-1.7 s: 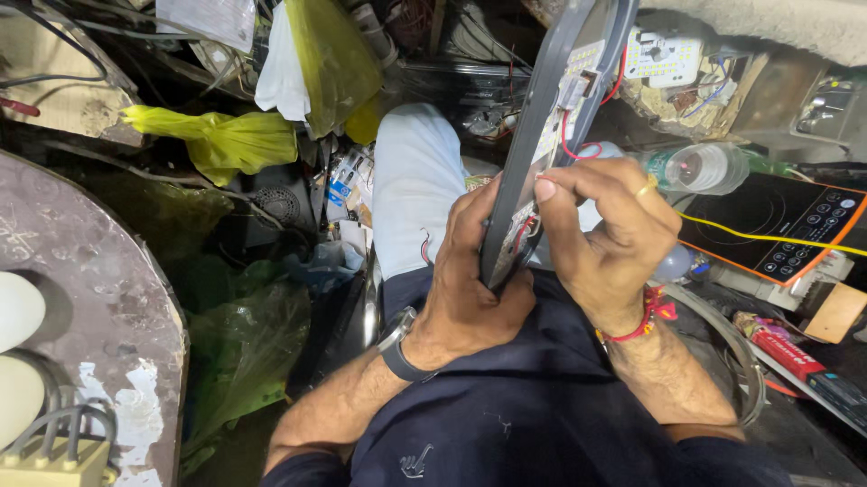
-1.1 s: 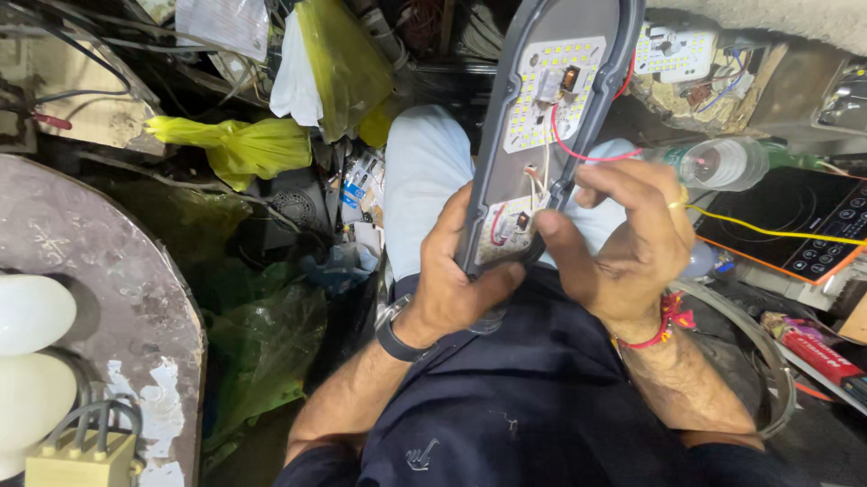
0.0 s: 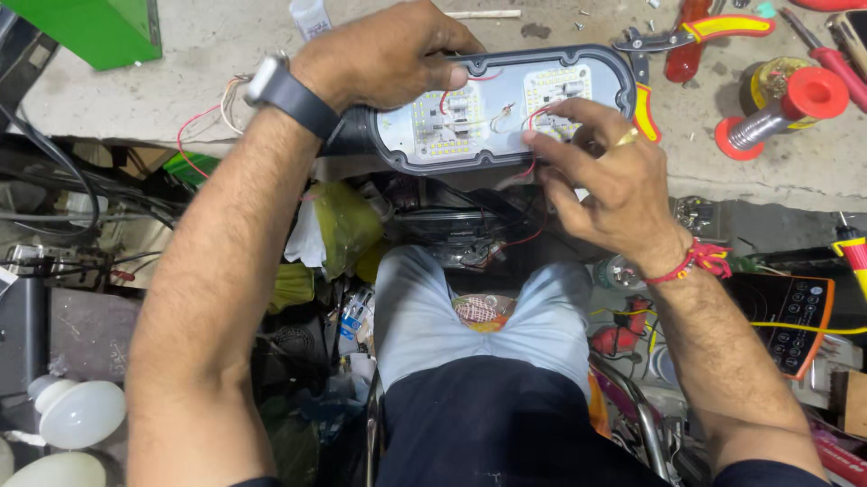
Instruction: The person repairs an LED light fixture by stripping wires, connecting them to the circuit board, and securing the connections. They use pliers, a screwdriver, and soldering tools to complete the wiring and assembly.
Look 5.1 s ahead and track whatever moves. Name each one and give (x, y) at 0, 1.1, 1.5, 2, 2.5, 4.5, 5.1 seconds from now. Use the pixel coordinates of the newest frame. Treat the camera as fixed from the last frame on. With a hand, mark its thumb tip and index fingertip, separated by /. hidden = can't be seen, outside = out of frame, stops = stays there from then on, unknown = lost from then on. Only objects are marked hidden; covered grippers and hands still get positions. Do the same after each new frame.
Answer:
yellow and red wire stripper: (664, 57) (664, 57) (664, 57) (664, 57) (664, 57) hidden (753, 143)
long white insulating sleeve: (482, 15) (482, 15) (482, 15) (482, 15) (482, 15) (620, 137) (601, 126)
left hand: (467, 84)/(479, 55) (524, 147)/(523, 128) (523, 157)/(520, 137) (524, 157)/(518, 142) (520, 166)/(515, 149) (606, 147)/(611, 134) (591, 139)/(596, 130)
right hand: (553, 176)/(535, 142) (542, 150)/(543, 118) (552, 128)/(564, 122) (543, 153)/(560, 135) (614, 92)/(619, 69) unknown

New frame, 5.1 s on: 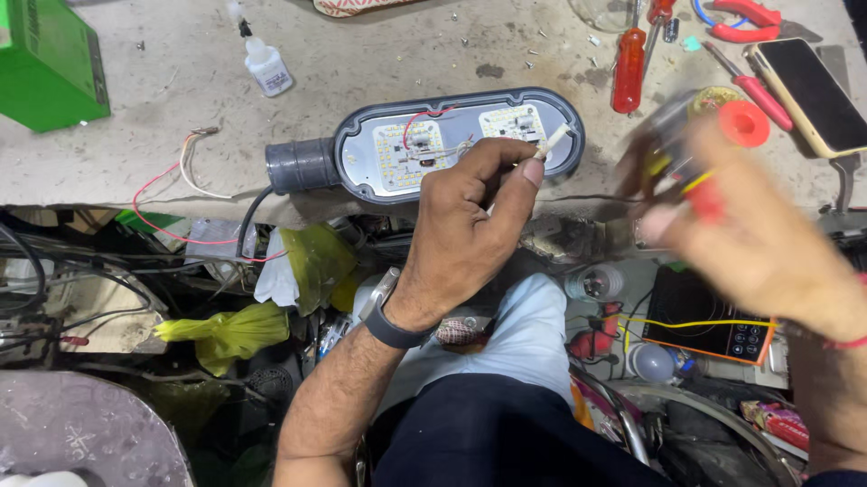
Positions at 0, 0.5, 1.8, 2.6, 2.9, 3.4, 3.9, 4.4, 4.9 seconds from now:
yellow and red wire stripper: (673, 162) (599, 234) (621, 276) (625, 36) (592, 41) stops
long white insulating sleeve: (539, 154) (555, 175) (503, 332) (463, 141) (442, 42) stops
left hand: (532, 170)/(535, 160) (548, 187)/(549, 184) (591, 270)/(626, 224) unknown
right hand: (650, 226)/(643, 146) (590, 287)/(567, 205) (647, 336)/(548, 253) (617, 83)/(660, 43) (550, 164)/(552, 129) (500, 164)/(502, 145) (506, 144)/(511, 136) (507, 121)/(513, 119) (476, 123)/(484, 114)

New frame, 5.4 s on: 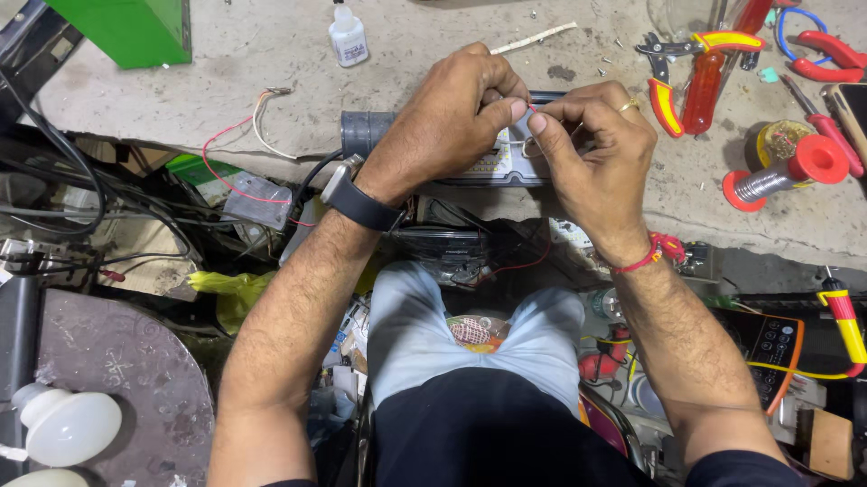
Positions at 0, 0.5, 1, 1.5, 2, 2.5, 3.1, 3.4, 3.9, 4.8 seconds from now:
left hand: (527, 106)/(517, 100) (525, 120)/(517, 117) (524, 135)/(516, 127) (535, 139)/(525, 117) (528, 130)/(515, 118) (538, 140)/(522, 131) (539, 140)/(528, 123) (540, 142)/(528, 125) (537, 138)/(529, 126) (546, 125)/(534, 118)
right hand: (534, 117)/(547, 114) (547, 121)/(555, 89) (563, 127)/(530, 117) (561, 139)/(573, 121) (558, 115)/(566, 77) (568, 143)/(557, 120) (577, 137)/(557, 115) (553, 121)/(564, 121) (578, 148)/(565, 118) (563, 127)/(575, 101)

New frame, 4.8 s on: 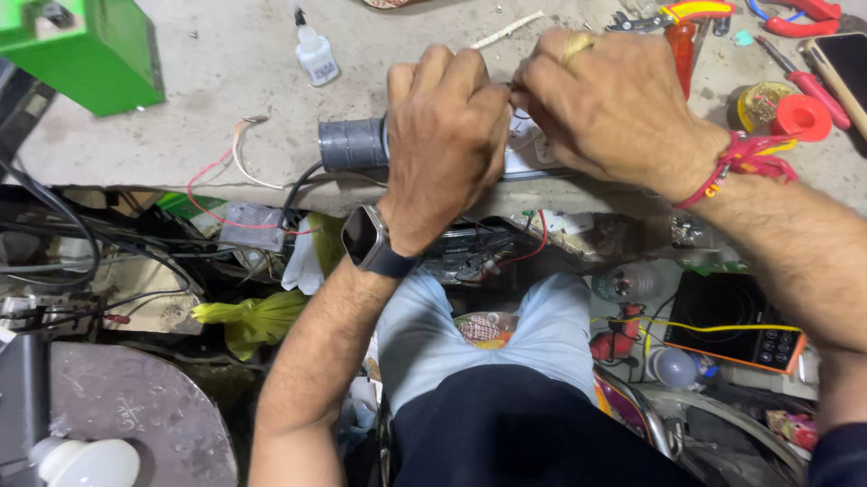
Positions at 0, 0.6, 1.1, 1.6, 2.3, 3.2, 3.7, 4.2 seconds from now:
short white sleeve piece: hidden hidden (487, 83) (491, 93) (494, 108) hidden hidden hidden
left hand: (511, 114)/(497, 108) (500, 84)/(503, 70) (493, 92)/(482, 63) (485, 94)/(485, 83) (484, 111)/(488, 93) (497, 98)/(488, 88) (511, 102)/(516, 85) (497, 101)/(546, 64)
right hand: (528, 113)/(536, 86) (505, 98)/(506, 48) (509, 103)/(508, 89) (505, 106)/(500, 93) (499, 110)/(520, 95) (506, 118)/(527, 91) (514, 105)/(531, 102) (505, 117)/(515, 112)

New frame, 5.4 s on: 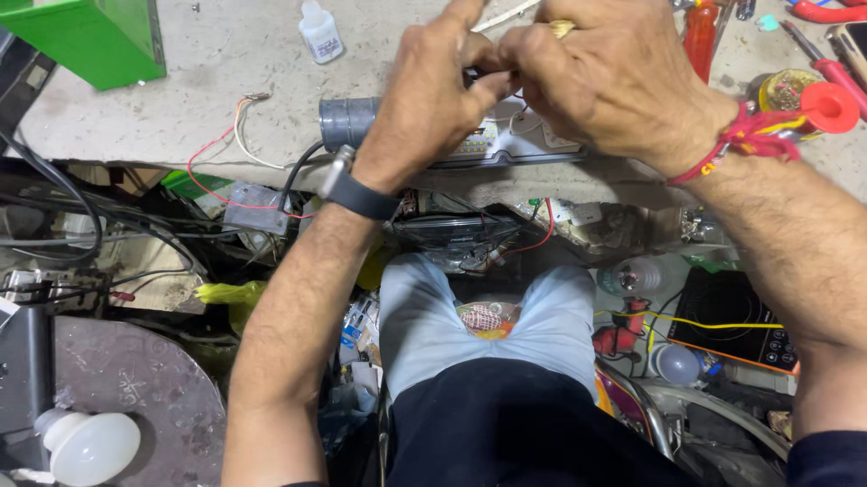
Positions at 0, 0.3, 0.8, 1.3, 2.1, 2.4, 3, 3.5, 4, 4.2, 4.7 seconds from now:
yellow and red wire stripper: (681, 5) (681, 5) (681, 5) (684, 23) (688, 55) (567, 160) (557, 158) (559, 157) (560, 158) stops
left hand: (509, 76)/outside (513, 95)/(527, 30) (508, 102)/(512, 91) (502, 104)/(503, 92) (503, 106)/(506, 94) (509, 107)/(511, 95) (507, 109)/(506, 93) (507, 111)/(505, 92) (513, 115)/(507, 92) (516, 117)/(506, 94) (520, 124)/(508, 116)
right hand: (535, 64)/(524, 49) (554, 89)/(561, 69) (544, 98)/(563, 68) unknown

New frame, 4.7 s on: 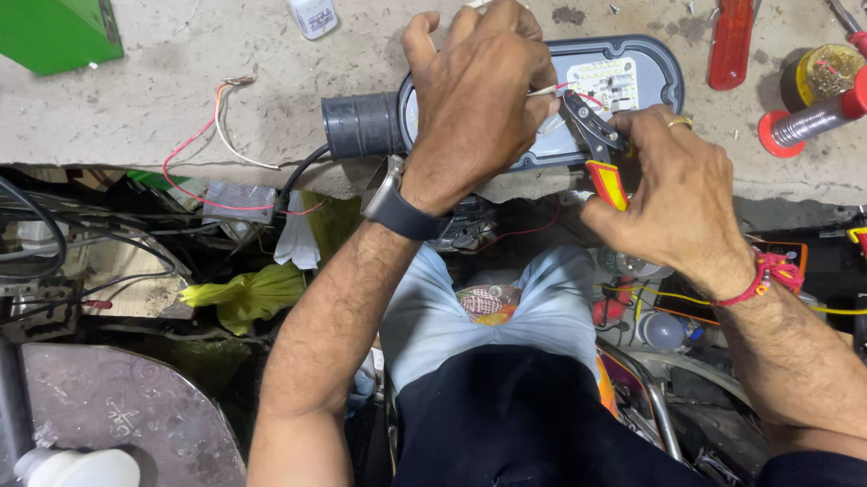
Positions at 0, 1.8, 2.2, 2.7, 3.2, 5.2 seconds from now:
yellow and red wire stripper: (603, 149) hidden (797, 13) (797, 13) (797, 13) hidden
short white sleeve piece: (542, 91) (552, 68) hidden hidden hidden hidden
left hand: (552, 105)/(539, 96) (556, 85)/(547, 72) (549, 87)/(547, 87) (545, 99)/(549, 93) (547, 100)/(552, 95) (565, 93)/(552, 88)

